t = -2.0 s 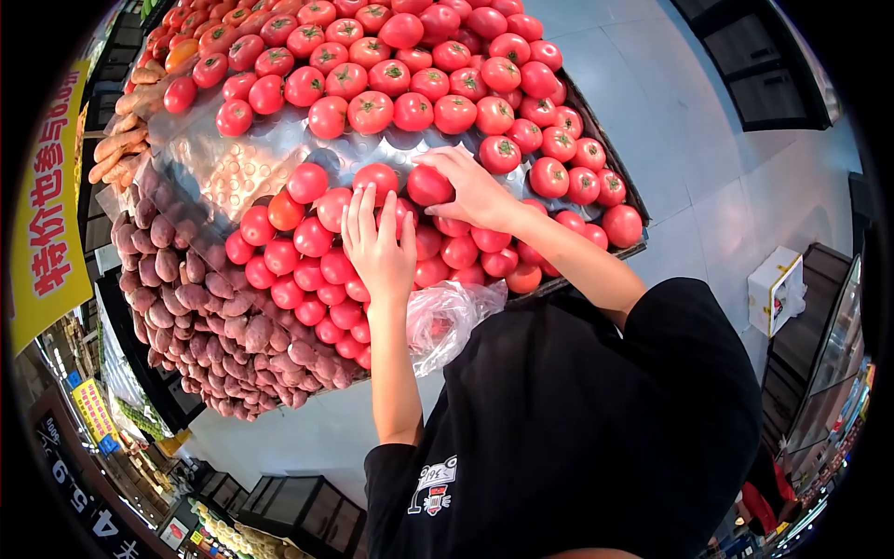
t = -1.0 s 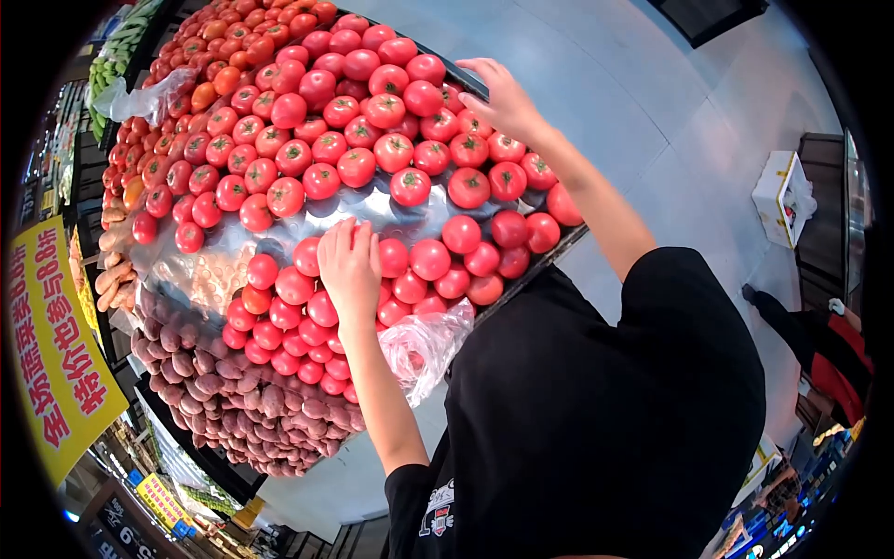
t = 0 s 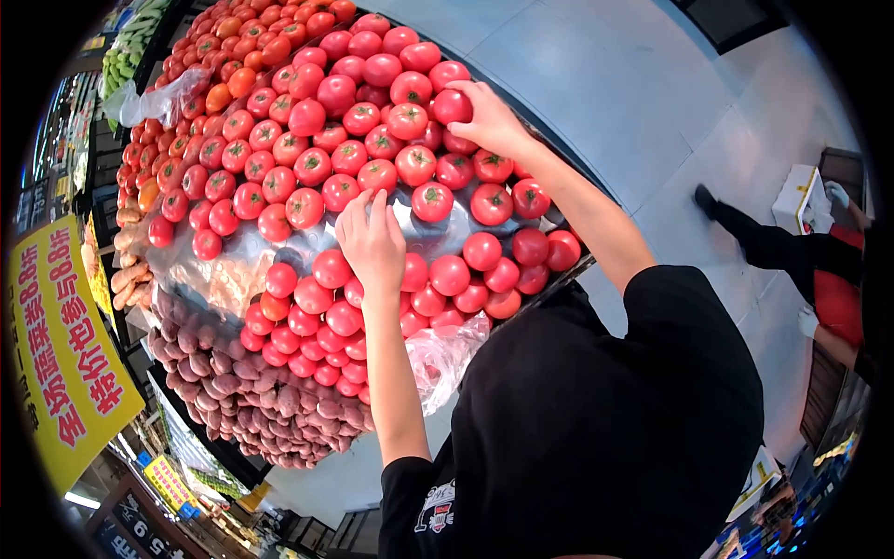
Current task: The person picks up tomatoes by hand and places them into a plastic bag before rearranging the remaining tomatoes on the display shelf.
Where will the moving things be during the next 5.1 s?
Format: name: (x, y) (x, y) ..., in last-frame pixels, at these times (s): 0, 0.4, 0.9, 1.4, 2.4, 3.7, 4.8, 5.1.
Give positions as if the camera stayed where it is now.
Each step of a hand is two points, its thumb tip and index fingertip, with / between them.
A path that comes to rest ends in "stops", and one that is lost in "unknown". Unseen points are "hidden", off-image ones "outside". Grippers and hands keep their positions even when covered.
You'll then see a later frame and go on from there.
red tomato: (451, 106) (429, 183) (414, 234) (457, 237) (452, 230) hidden hidden (446, 279)
left hand: (389, 210)/(381, 192) (395, 248)/(380, 238) (393, 255)/(385, 239) (430, 221)/(432, 189) (428, 201)/(409, 187) (435, 220)/(402, 211) (417, 237)/(389, 266) (491, 209)/(459, 242)
right hand: (451, 126)/(450, 86) (423, 210)/(421, 156) (425, 253)/(396, 225) (459, 264)/(451, 220) (453, 208)/(449, 171) (438, 213)/(422, 189) (447, 198)/(413, 221) (438, 193)/(423, 224)

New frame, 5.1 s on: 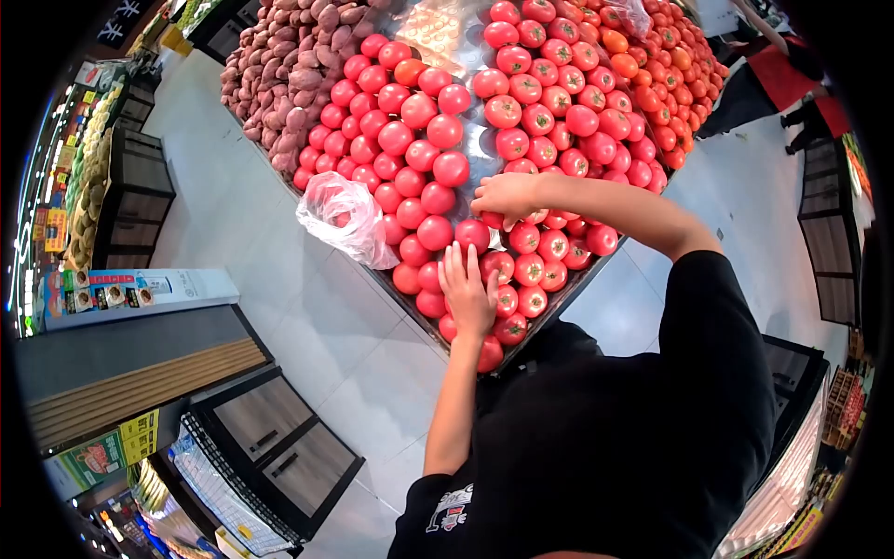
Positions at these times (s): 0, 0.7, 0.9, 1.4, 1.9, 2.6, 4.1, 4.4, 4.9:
red tomato: hidden (622, 123) (618, 123) (612, 79) (484, 170) stops
red tomato: hidden hidden hidden hidden hidden hidden (414, 22) (385, 24) (389, 25)
red tomato: hidden hidden hidden hidden hidden hidden (523, 175) (481, 125) (424, 46)
left hand: (496, 272)/(470, 245) (526, 266)/(493, 251) (588, 234)/(563, 210) (600, 228)/(580, 204) (505, 197)/(480, 196) (501, 166)/(468, 179) (542, 166)/(502, 171) (499, 120)/(463, 124) (422, 40)/(399, 45)
right hand: (509, 227)/(482, 213) (613, 148)/(614, 113) (627, 147)/(606, 107) (613, 103)/(595, 62) (497, 189)/(472, 169) (545, 155)/(529, 123) (417, 35)/(404, 8) (389, 36)/(377, 12) outside

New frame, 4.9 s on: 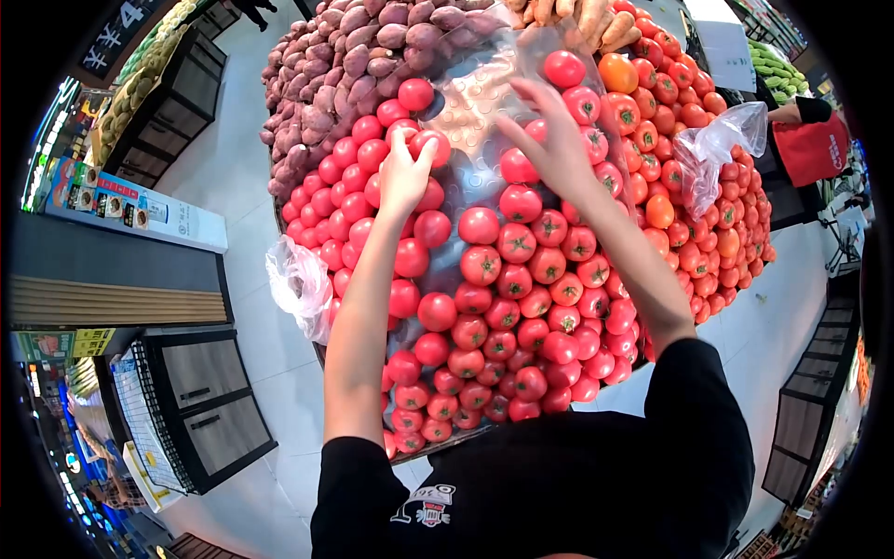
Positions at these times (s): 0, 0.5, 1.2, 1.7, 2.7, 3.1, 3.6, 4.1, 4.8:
red tomato: (430, 148) (434, 140) (433, 114) stops
red tomato: hidden hidden (557, 341) (442, 142) (435, 148) stops
red tomato: hidden hidden hidden hidden (528, 380) (527, 379) (487, 371) (441, 169) (454, 172)
left hand: (432, 140)/(411, 130) (450, 148)/(430, 118) (451, 123)/(420, 102) (411, 222)/(389, 209) (535, 399)/(523, 367) (536, 395)/(521, 365) (512, 386)/(487, 359) (460, 175)/(428, 150) (476, 187)/(436, 158)
right hand: (499, 124)/(514, 84) (578, 371)/(596, 345) (550, 361)/(562, 323) (431, 151)/(455, 125) (535, 309)/(548, 282) (558, 396)/(578, 371) (547, 384)/(570, 355) (547, 387)/(567, 360) (542, 384)/(557, 360)

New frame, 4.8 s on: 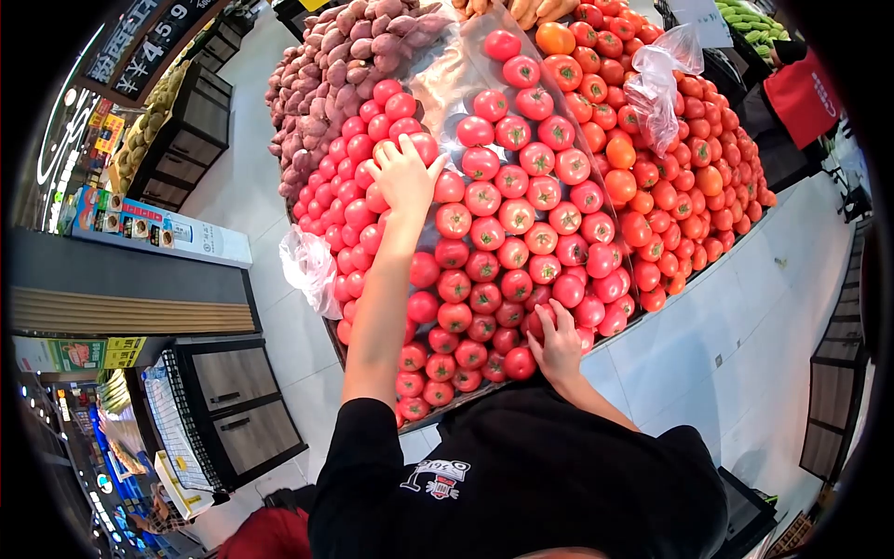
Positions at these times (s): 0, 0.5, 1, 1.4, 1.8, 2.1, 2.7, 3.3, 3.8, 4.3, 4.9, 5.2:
red tomato: (541, 323) (540, 325) (546, 317) (511, 309) (467, 261) (419, 82) (403, 69) stops
red tomato: hidden hidden hidden hidden hidden hidden (510, 358) (439, 179) (424, 89) (420, 85) stops
red tomato: hidden hidden hidden hidden hidden hidden hidden hidden (562, 342) (513, 225) (424, 112) (427, 115)
left hand: (441, 156)/(402, 137) (438, 156)/(402, 139) (495, 299)/(501, 295) (490, 311)/(501, 298) (495, 306)/(520, 307) (524, 382)/(530, 352) (519, 375)/(512, 338) (462, 198)/(418, 155) (445, 95)/(405, 85) (438, 93)/(398, 81) (390, 138)/(373, 118) (404, 231)/(387, 211)
right hand: (530, 335)/(539, 306) (527, 337)/(542, 309) (522, 343)/(556, 302) (500, 339)/(513, 286) (468, 295)/(456, 238) (410, 103)/(410, 65) (396, 78)/(398, 44) (562, 351)/(586, 330) (544, 369)/(540, 342) (501, 249)/(505, 204) (427, 132)/(424, 100) (439, 136)/(421, 98)

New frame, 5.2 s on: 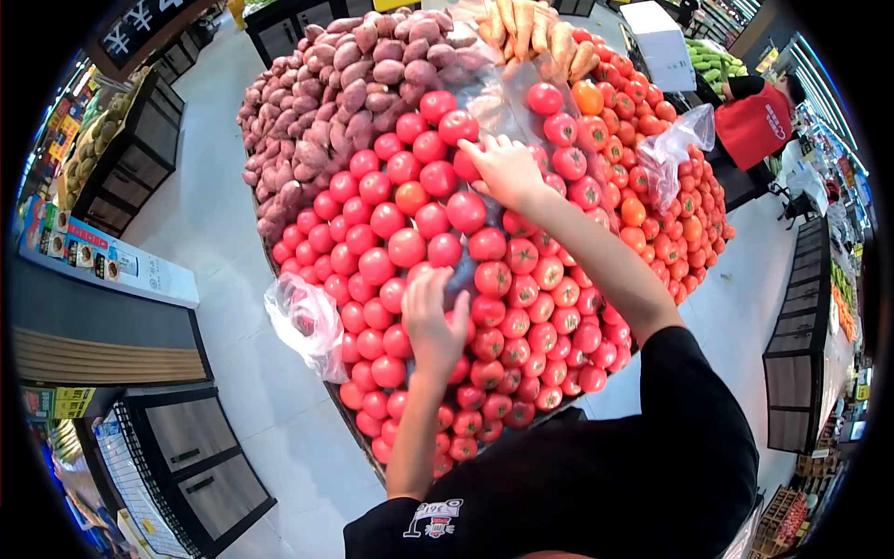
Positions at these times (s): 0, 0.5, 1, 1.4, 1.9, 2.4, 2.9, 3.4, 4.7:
red tomato: (469, 162) (466, 165) (480, 169) (487, 165) (477, 164) (480, 156) hidden hidden (484, 175)
red tomato: hidden (558, 395) (589, 379) (583, 381) (496, 286) (474, 192) (467, 149) (474, 129) hidden
left hand: (463, 294)/(445, 271) (563, 415)/(564, 394) (605, 387)/(586, 365) (598, 391)/(577, 367) (539, 290)/(494, 264) (518, 197)/(474, 163) (505, 155)/(436, 116) (500, 143)/(468, 113) (582, 391)/(580, 366)
right hand: (478, 186)/(466, 143) (461, 165)/(465, 141) (473, 187)/(474, 152) (481, 165)/(477, 147) (478, 169)/(463, 164) (489, 172)/(464, 144) (497, 169)/(473, 122) (493, 125)/(475, 108) (627, 276)/(636, 258)

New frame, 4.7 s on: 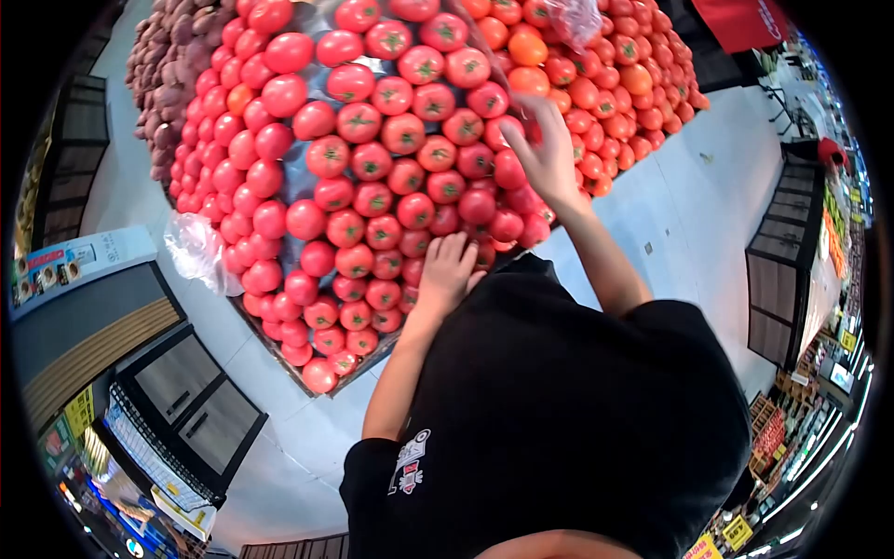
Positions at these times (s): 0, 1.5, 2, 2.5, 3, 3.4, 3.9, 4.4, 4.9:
red tomato: hidden (460, 241) (369, 206) outside outside (314, 2) (311, 11) (301, 21) hidden
red tomato: hidden (548, 236) (466, 112) (403, 27) outside outside outside outside hidden
left hand: (482, 273)/(474, 243) (473, 244)/(446, 218) (402, 211)/(347, 182) (323, 4)/outside (326, 0)/outside (329, 8)/outside (326, 26)/outside (326, 264)/(309, 258) (331, 203)/(306, 194)
right hand: (501, 126)/(515, 101) (565, 216)/(534, 227) (467, 162)/(457, 67) (385, 74)/outside outside outside outside (442, 125)/(439, 96) (521, 229)/(524, 199)

